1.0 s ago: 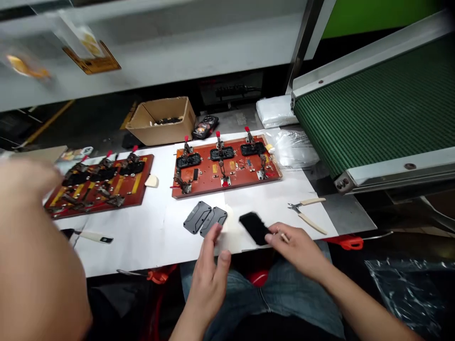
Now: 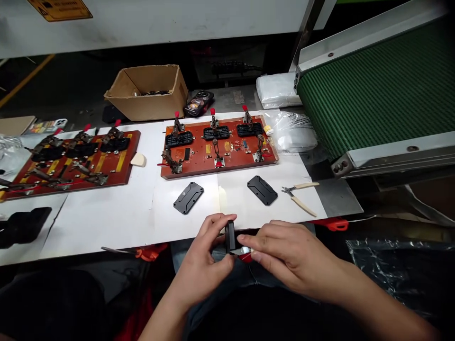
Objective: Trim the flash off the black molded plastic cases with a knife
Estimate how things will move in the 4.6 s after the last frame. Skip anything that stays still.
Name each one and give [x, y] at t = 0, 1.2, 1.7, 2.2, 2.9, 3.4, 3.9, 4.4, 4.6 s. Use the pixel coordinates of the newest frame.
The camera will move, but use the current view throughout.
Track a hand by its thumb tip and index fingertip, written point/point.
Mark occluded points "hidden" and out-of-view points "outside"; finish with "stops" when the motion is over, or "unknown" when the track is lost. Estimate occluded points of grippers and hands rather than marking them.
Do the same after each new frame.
black plastic case: [230, 237] [238, 249] [227, 248] [216, 247] [226, 239] [227, 243] [231, 248] [239, 264] [227, 252]
trimming knife: [245, 251] [269, 221] [256, 232] [240, 248] [240, 254] [242, 254] [263, 234] [261, 227] [256, 251]
left hand: [227, 254]/[239, 219] [239, 264]/[244, 224] [150, 236]/[163, 217] [222, 259]/[222, 225] [221, 260]/[230, 222] [224, 260]/[232, 223] [241, 262]/[232, 230] [246, 310]/[237, 264] [230, 277]/[230, 251]
right hand: [257, 254]/[237, 243] [261, 231]/[255, 221] unknown

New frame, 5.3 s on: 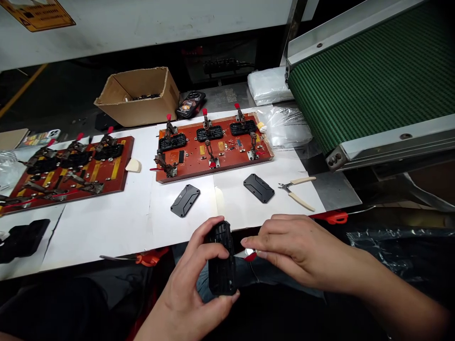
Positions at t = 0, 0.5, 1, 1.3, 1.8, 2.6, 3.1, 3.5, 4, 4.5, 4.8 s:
black plastic case: [221, 260] [224, 265] [224, 264] [226, 267] [227, 273] [218, 254] [213, 247] [226, 253] [235, 264] stops
trimming knife: [250, 252] [258, 245] [255, 255] [255, 251] [257, 246] [248, 257] [254, 272] [261, 248] [251, 226] [255, 236] [266, 227]
left hand: [224, 284]/[225, 259] [226, 296]/[226, 266] [224, 291]/[227, 264] [222, 293]/[229, 270] [225, 307]/[228, 271] [222, 278]/[219, 257] [218, 266]/[219, 251] [231, 272]/[235, 251] [239, 284]/[246, 261] [241, 286]/[247, 263] [243, 289]/[249, 261]
right hand: [262, 252]/[242, 249] [272, 245]/[250, 241] [268, 255]/[247, 252] [267, 249]/[247, 245] [270, 246]/[250, 243] [262, 263]/[233, 250] [252, 284]/[229, 259] [247, 251]/[252, 256] [263, 230]/[239, 218] [266, 241]/[239, 226] [259, 239]/[243, 223]

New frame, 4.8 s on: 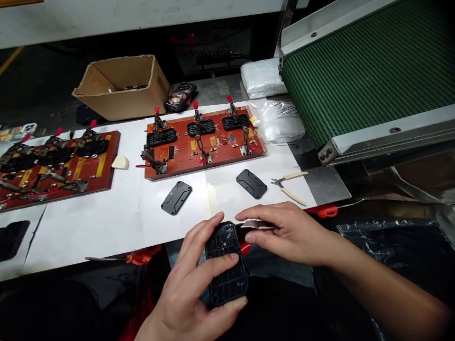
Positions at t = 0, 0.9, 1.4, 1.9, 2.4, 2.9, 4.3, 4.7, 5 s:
black plastic case: [226, 262] [237, 195] [233, 197] stops
black plastic case: [176, 198] [176, 198] [182, 208] [218, 246] [216, 242] [221, 252] [221, 246] [230, 264] [222, 254]
trimming knife: [256, 224] [284, 234] [255, 231] [233, 259] [232, 255] [252, 222] [238, 258] [245, 217] [251, 247]
left hand: [232, 288]/[237, 260] [222, 197]/[215, 211] [189, 214]/[180, 195] [215, 262]/[222, 224] [215, 259]/[220, 221] [227, 267]/[222, 228] [220, 264]/[227, 229] [226, 280]/[237, 240] [232, 271]/[226, 238]
right hand: [248, 237]/[232, 222] [268, 227]/[266, 236] [258, 233]/[247, 225] [241, 259]/[223, 246] [240, 257]/[224, 246] [244, 238]/[239, 223] [250, 259]/[231, 252] [255, 222]/[243, 214] [242, 266]/[240, 251]

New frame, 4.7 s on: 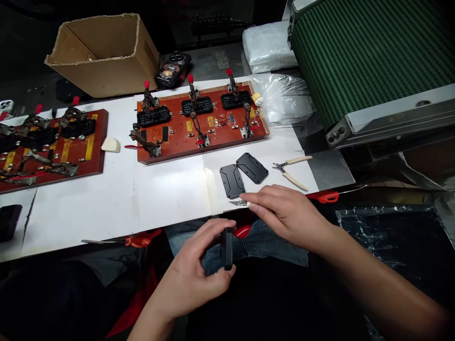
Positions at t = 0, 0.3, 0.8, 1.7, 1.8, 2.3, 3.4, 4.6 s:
black plastic case: [227, 248] [220, 239] [221, 249] [210, 238] [211, 238] [215, 241] [217, 246] [204, 231]
trimming knife: [245, 202] [250, 231] [249, 217] [242, 238] [242, 238] [249, 235] [246, 223] [238, 243]
left hand: [223, 263]/[236, 225] [230, 254]/[224, 223] [230, 284]/[224, 244] [220, 262]/[216, 238] [220, 264]/[216, 240] [223, 266]/[220, 242] [223, 273]/[224, 247] [214, 245]/[211, 234]
right hand: [255, 206]/[242, 198] [241, 250]/[238, 235] [250, 235]/[233, 213] [254, 239]/[234, 236] [254, 236]/[235, 232] [261, 235]/[239, 231] [259, 225]/[240, 221] [246, 249]/[218, 238]

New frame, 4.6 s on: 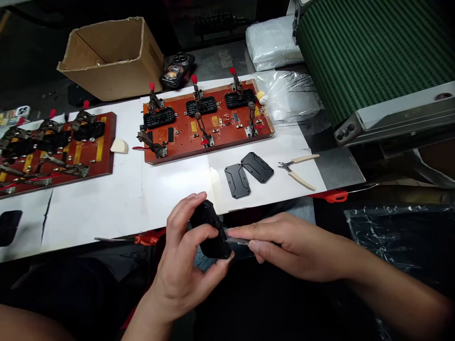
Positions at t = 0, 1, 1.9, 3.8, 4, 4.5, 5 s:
black plastic case: [210, 230] [229, 242] [228, 250] hidden hidden [180, 193] [180, 193]
trimming knife: [244, 242] [248, 209] [265, 223] hidden hidden [266, 166] [266, 166]
small yellow sponge: [261, 96] [261, 96] [261, 96] [241, 40] [239, 126] [201, 178] [213, 189]
left hand: [220, 244]/[217, 234] [239, 264]/[240, 241] [241, 282]/[243, 245] unknown
right hand: [253, 249]/[224, 237] [258, 212]/[238, 200] [254, 223]/[249, 229] [234, 72]/[237, 64] [238, 148]/[234, 132] [228, 190]/[222, 189] [231, 190]/[225, 190]

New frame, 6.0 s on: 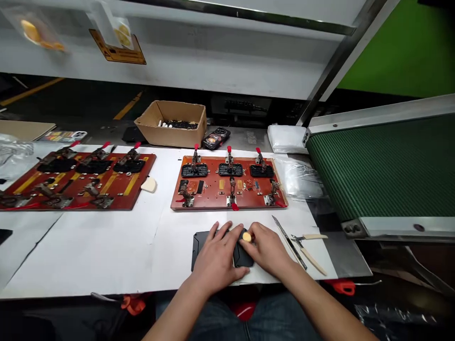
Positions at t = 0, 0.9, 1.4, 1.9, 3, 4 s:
small yellow sponge: [247, 237] [255, 252] [246, 228] [258, 261] [232, 265] [229, 234]
left hand: [243, 270]/[242, 227] [244, 269]/[243, 227] [242, 266]/[242, 226] [248, 266]/[249, 228] [226, 271]/[221, 230] [229, 268]/[220, 229]
right hand: [245, 234]/[250, 235] [253, 245]/[254, 243] [247, 239]/[250, 235] [257, 262]/[258, 256] [228, 259]/[227, 258] [224, 235]/[234, 236]

